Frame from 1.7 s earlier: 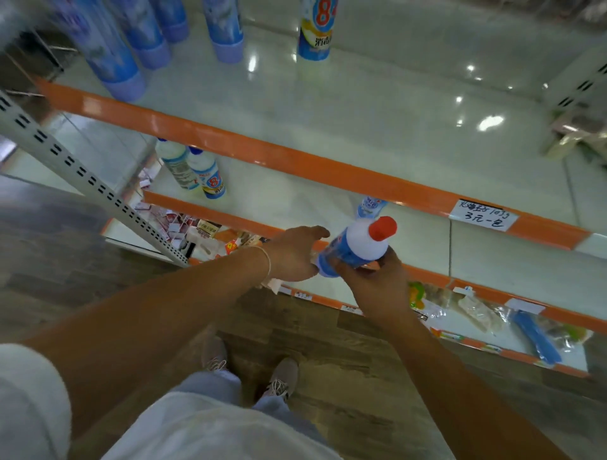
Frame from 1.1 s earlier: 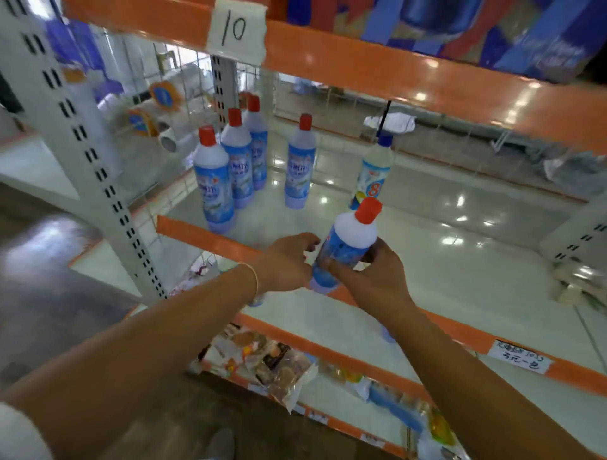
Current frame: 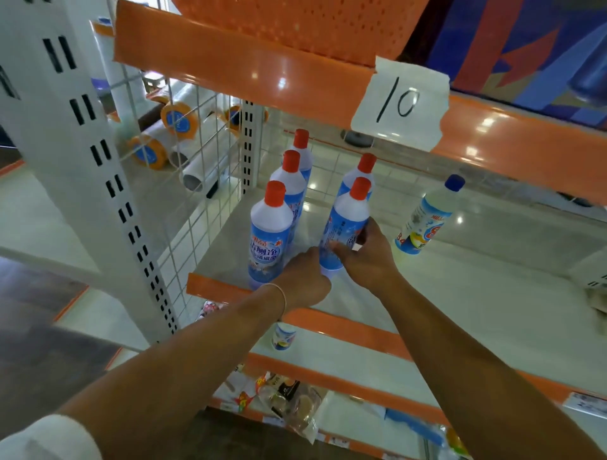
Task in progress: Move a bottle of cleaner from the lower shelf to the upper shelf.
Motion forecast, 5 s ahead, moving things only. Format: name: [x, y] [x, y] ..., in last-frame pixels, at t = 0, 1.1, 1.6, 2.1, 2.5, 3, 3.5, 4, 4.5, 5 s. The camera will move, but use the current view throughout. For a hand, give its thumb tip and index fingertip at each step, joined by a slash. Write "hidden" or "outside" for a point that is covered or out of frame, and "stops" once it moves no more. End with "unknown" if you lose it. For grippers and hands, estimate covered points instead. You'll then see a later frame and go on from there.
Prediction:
red-capped blue cleaner bottle: [447, 370] [447, 370] [447, 370] [447, 370] [447, 370] [443, 366] [447, 415] [468, 363] [376, 268] [346, 258]
left hand: [322, 274]/[325, 251] [370, 294]/[372, 274] [442, 395]/[447, 381] [410, 420]/[402, 387] [392, 411]/[385, 385] [399, 408]/[393, 383] [397, 426]/[394, 397] [367, 367]/[369, 331] [310, 303]/[317, 275] [304, 296]/[317, 271]
right hand: [329, 242]/[349, 220] [407, 271]/[411, 251] [477, 397]/[470, 382] [444, 412]/[440, 402] [421, 375]/[432, 377] [415, 368]/[429, 360] [415, 427]/[424, 398] [424, 395]/[434, 358] [347, 303]/[364, 269] [322, 291]/[343, 264]

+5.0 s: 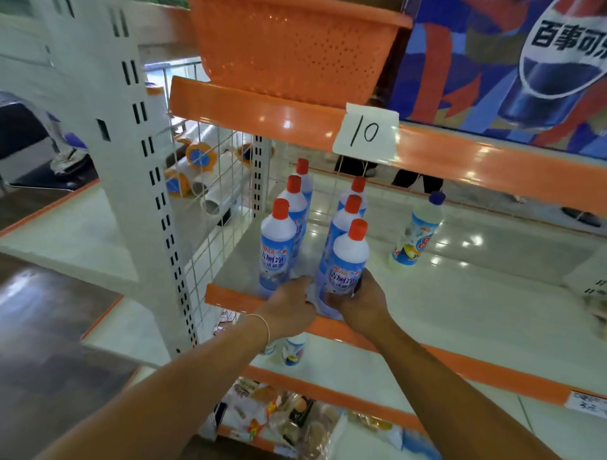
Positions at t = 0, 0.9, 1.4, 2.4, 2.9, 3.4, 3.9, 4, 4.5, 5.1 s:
blue-capped white cleaner bottle: [293, 349] [293, 349] [293, 349] [295, 339] [302, 359] [355, 387] [449, 341] [457, 328] [448, 279] [419, 257]
left hand: [308, 299]/[319, 276] [296, 306]/[307, 290] [268, 365]/[274, 343] [257, 375]/[258, 352] [268, 396]/[266, 370] [318, 413]/[320, 379] [399, 370]/[406, 343] [419, 361]/[418, 327] [425, 316]/[422, 290] [397, 297]/[392, 272]
right hand: [324, 295]/[343, 271] [345, 307]/[362, 300] [301, 380]/[300, 372] [275, 357]/[290, 340] [285, 375]/[300, 354] [346, 420]/[352, 381] [448, 385]/[449, 350] [454, 368]/[458, 336] [438, 295]/[450, 285] [407, 274]/[426, 263]

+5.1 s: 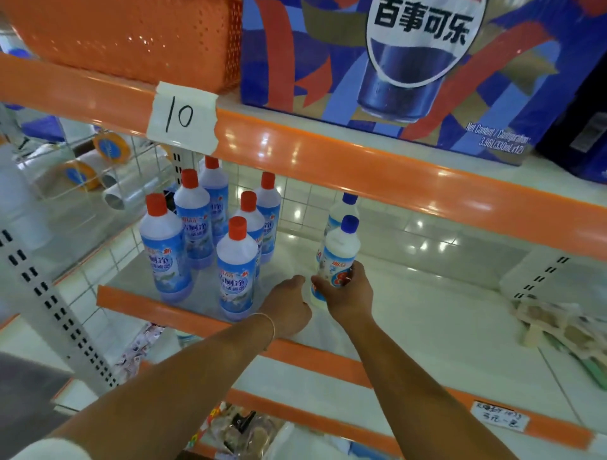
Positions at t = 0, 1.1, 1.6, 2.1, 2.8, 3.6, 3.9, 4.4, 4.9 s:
blue-capped white cleaner bottle: [188, 333] [188, 333] [188, 333] [188, 333] [192, 329] [209, 367] [277, 333] [333, 302] [332, 292]
left hand: [301, 301]/[303, 274] [246, 315]/[257, 288] [104, 341]/[122, 325] [98, 390]/[112, 367] [115, 390]/[124, 368] [156, 375]/[185, 340] [233, 345]/[249, 318] [282, 324]/[295, 301] [291, 317]/[300, 296]
right hand: [314, 277]/[337, 265] [285, 304]/[291, 294] [165, 346]/[168, 339] [157, 401]/[171, 391] [171, 346]/[202, 327] [177, 393]/[216, 354] [246, 357]/[280, 325] [314, 319]/[337, 293] [314, 312]/[340, 283]

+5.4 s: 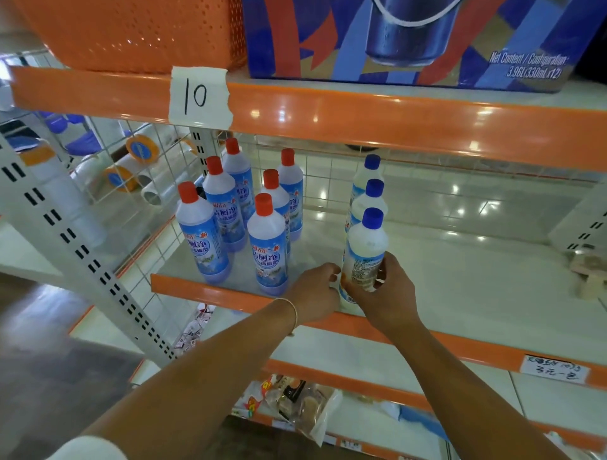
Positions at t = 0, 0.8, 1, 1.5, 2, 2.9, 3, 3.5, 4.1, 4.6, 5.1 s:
red-capped blue cleaner bottle: [268, 247] [268, 247] [268, 247] [268, 247] [268, 247] [268, 247] [268, 247] [268, 247] [268, 247] [265, 236] [267, 221]
red-capped blue cleaner bottle: [223, 300] [223, 300] [223, 300] [223, 300] [223, 300] [226, 297] [226, 308] [214, 336] [250, 279] [270, 258] [267, 242]
left hand: [330, 287]/[340, 269] [273, 297]/[289, 272] [244, 306]/[262, 282] [163, 363]/[178, 336] [174, 363]/[175, 339] [199, 348]/[197, 329] [198, 352]/[197, 333] [188, 357]/[195, 322] [223, 281]/[231, 267] [267, 276]/[264, 246] [267, 250]/[269, 234]
right hand: [344, 280]/[367, 254] [340, 307]/[356, 302] [293, 328]/[310, 313] [212, 382]/[223, 367] [222, 361]/[232, 351] [221, 314]/[238, 298] [223, 326]/[237, 308] [213, 360]/[228, 332] [245, 311]/[263, 279] [263, 294]/[281, 274] [264, 273]/[278, 261]

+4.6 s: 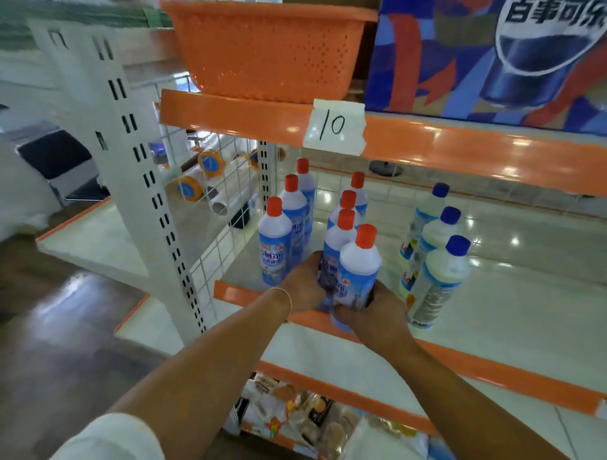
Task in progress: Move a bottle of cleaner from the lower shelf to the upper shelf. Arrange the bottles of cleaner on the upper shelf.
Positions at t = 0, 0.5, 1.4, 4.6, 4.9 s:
red-capped blue cleaner bottle: [335, 252] [334, 238] [336, 230] stops
red-capped blue cleaner bottle: [356, 275] [351, 260] [340, 264] stops
left hand: [337, 292]/[331, 262] [333, 266]/[334, 251] [317, 286]/[326, 264] [298, 195]/[297, 189] [269, 168]/[272, 176]
right hand: [336, 309]/[352, 291] [334, 289]/[349, 278] [317, 289]/[344, 278] [293, 168]/[293, 167] [288, 155]/[296, 165]

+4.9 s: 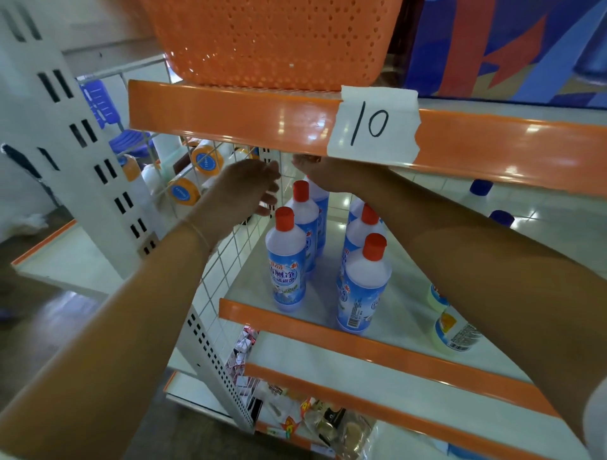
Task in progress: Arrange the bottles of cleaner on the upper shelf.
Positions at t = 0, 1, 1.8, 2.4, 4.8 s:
red-capped blue cleaner bottle: [363, 285] [363, 285] [363, 285] [366, 278] [349, 284]
left hand: [276, 172]/[280, 180] [307, 293]/[291, 261] [337, 315]/[330, 296] [381, 301]/[359, 263] [381, 241]/[370, 218]
right hand: [297, 153]/[309, 167] [290, 198]/[293, 182] [342, 204]/[348, 205] [349, 241]/[364, 236] unknown

